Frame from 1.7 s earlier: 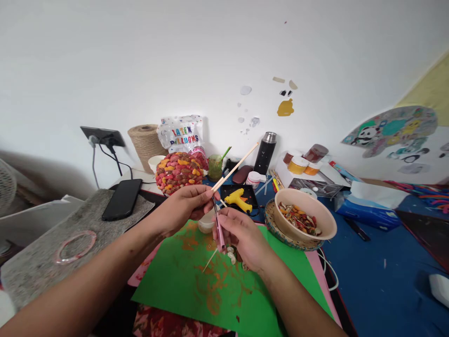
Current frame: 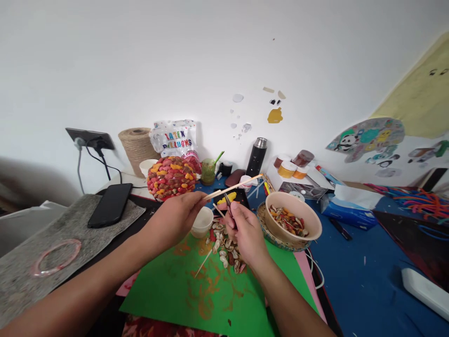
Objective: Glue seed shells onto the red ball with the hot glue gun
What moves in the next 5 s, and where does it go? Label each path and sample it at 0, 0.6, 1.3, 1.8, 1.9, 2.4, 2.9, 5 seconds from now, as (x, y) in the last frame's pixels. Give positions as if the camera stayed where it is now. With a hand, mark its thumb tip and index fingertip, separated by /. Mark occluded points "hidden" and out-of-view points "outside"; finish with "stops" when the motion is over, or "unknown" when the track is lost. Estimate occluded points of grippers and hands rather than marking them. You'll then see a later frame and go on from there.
long wooden chopstick: (224, 191) (225, 196) (225, 196) (224, 198) (225, 198) (224, 197) (221, 198) (218, 201)
short wooden stick: (208, 197) hidden hidden hidden hidden hidden hidden (176, 197)
small pink-handled snips: (231, 212) (229, 210) (228, 209) (226, 211) (227, 212) (226, 207) (223, 208) (221, 209)
left hand: (207, 200)/(207, 209) (208, 206)/(210, 208) (209, 206)/(207, 215) (209, 206)/(208, 215) (210, 206)/(208, 216) (210, 205)/(206, 215) (210, 206)/(207, 216) (183, 199)/(174, 208)
right hand: (233, 201)/(220, 211) (232, 200)/(221, 214) (229, 201)/(220, 215) (229, 204)/(217, 214) (228, 205)/(219, 216) (228, 203)/(219, 215) (226, 205)/(218, 218) (224, 206)/(217, 220)

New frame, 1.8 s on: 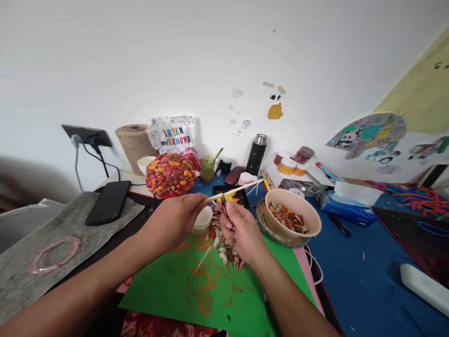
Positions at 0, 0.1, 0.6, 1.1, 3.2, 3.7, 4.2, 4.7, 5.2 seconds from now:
short wooden stick: hidden hidden hidden hidden (174, 194) (169, 236) (169, 236) (169, 236) hidden
left hand: (207, 203)/(207, 212) (209, 203)/(207, 213) (208, 203)/(205, 212) (208, 203)/(206, 214) (181, 196)/(173, 205) (173, 192)/(172, 199) (205, 206)/(203, 213) (212, 207)/(209, 222) (208, 208)/(204, 219)
right hand: (227, 201)/(216, 211) (226, 202)/(217, 213) (226, 199)/(218, 213) (225, 202)/(217, 215) (223, 203)/(216, 217) stops

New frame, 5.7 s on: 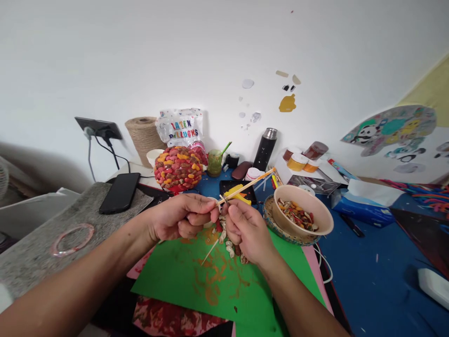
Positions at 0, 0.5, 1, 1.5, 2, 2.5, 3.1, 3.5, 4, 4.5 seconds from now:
long wooden chopstick: (226, 198) (226, 195) (227, 194) (227, 194) (227, 195) (227, 195) (227, 195) (219, 182) (229, 194) (230, 196)
small pink-handled snips: (227, 205) (228, 203) (229, 201) (230, 200) (229, 200) (229, 201) (229, 200) (237, 196) (266, 191) (266, 192)
left hand: (219, 206)/(211, 219) (216, 202)/(207, 216) (209, 201)/(216, 197) (227, 201)/(221, 214) (222, 202)/(216, 215) (221, 202)/(215, 215) (221, 202)/(214, 214) (218, 187)/(210, 201) (220, 199)/(208, 215) (221, 201)/(211, 217)
right hand: (230, 204)/(222, 215) (231, 200)/(225, 213) (232, 198)/(225, 211) (234, 198)/(227, 212) (233, 200)/(228, 214) (232, 200)/(227, 214) (232, 199)/(226, 213) (242, 197)/(231, 209) (257, 188)/(251, 197) (257, 189)/(260, 206)

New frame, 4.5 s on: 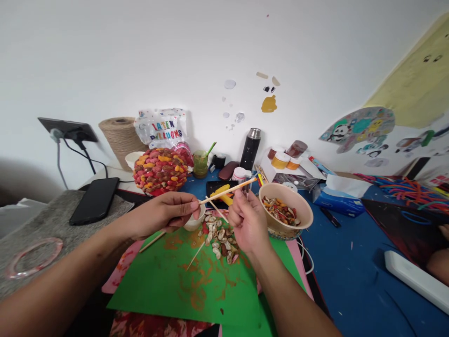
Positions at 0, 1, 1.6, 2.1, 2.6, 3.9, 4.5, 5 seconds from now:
long wooden chopstick: (213, 198) (207, 222) (212, 241) (211, 242) (214, 234) (208, 235) (203, 239) (199, 240)
small pink-handled snips: (248, 191) (237, 195) (224, 202) (224, 203) (222, 204) (225, 202) (226, 202) (227, 198)
left hand: (202, 203)/(194, 220) (216, 227)/(213, 237) (221, 224)/(210, 231) (219, 224)/(209, 229) (219, 226)/(213, 231) (220, 224)/(211, 227) (219, 224)/(209, 226) (217, 222)/(207, 222)
right hand: (238, 188)/(243, 205) (227, 195)/(233, 209) (211, 206)/(213, 213) (211, 205)/(213, 212) (206, 207)/(211, 213) (212, 204)/(215, 210) (212, 203)/(217, 210) (214, 203)/(221, 210)

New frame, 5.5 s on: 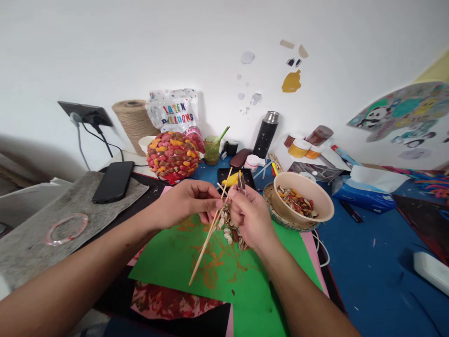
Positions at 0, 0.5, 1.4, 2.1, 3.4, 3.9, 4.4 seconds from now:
long wooden chopstick: (211, 227) (214, 227) (206, 190) (202, 185) (216, 195) (232, 187) (293, 178)
small pink-handled snips: (241, 184) (239, 186) (225, 194) (249, 187) (269, 210) hidden hidden
left hand: (229, 207)/(220, 208) (230, 211)/(221, 213) (216, 174)/(202, 179) (204, 162)/(196, 173) (220, 180)/(212, 192) (210, 167)/(217, 170) (205, 164)/(212, 175)
right hand: (227, 188)/(234, 197) (226, 189)/(231, 197) (215, 196)/(216, 203) (240, 186)/(239, 197) (261, 207)/(252, 220) (228, 198)/(235, 215) (280, 169)/(286, 181)

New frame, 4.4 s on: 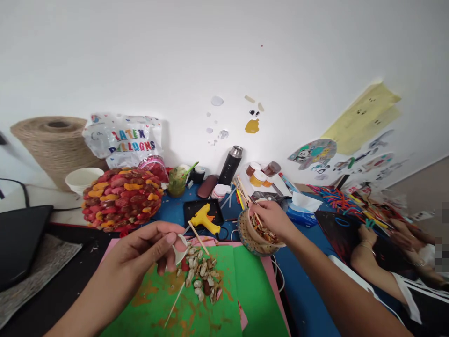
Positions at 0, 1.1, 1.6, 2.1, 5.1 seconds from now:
long wooden chopstick: (257, 216) (228, 203) stops
left hand: (180, 234)/(184, 235) (172, 224)/(177, 234) (173, 235)/(180, 242) (179, 235)/(184, 246) (241, 197)/(240, 200)
right hand: (246, 206)/(251, 217) (234, 191)/(237, 184) stops

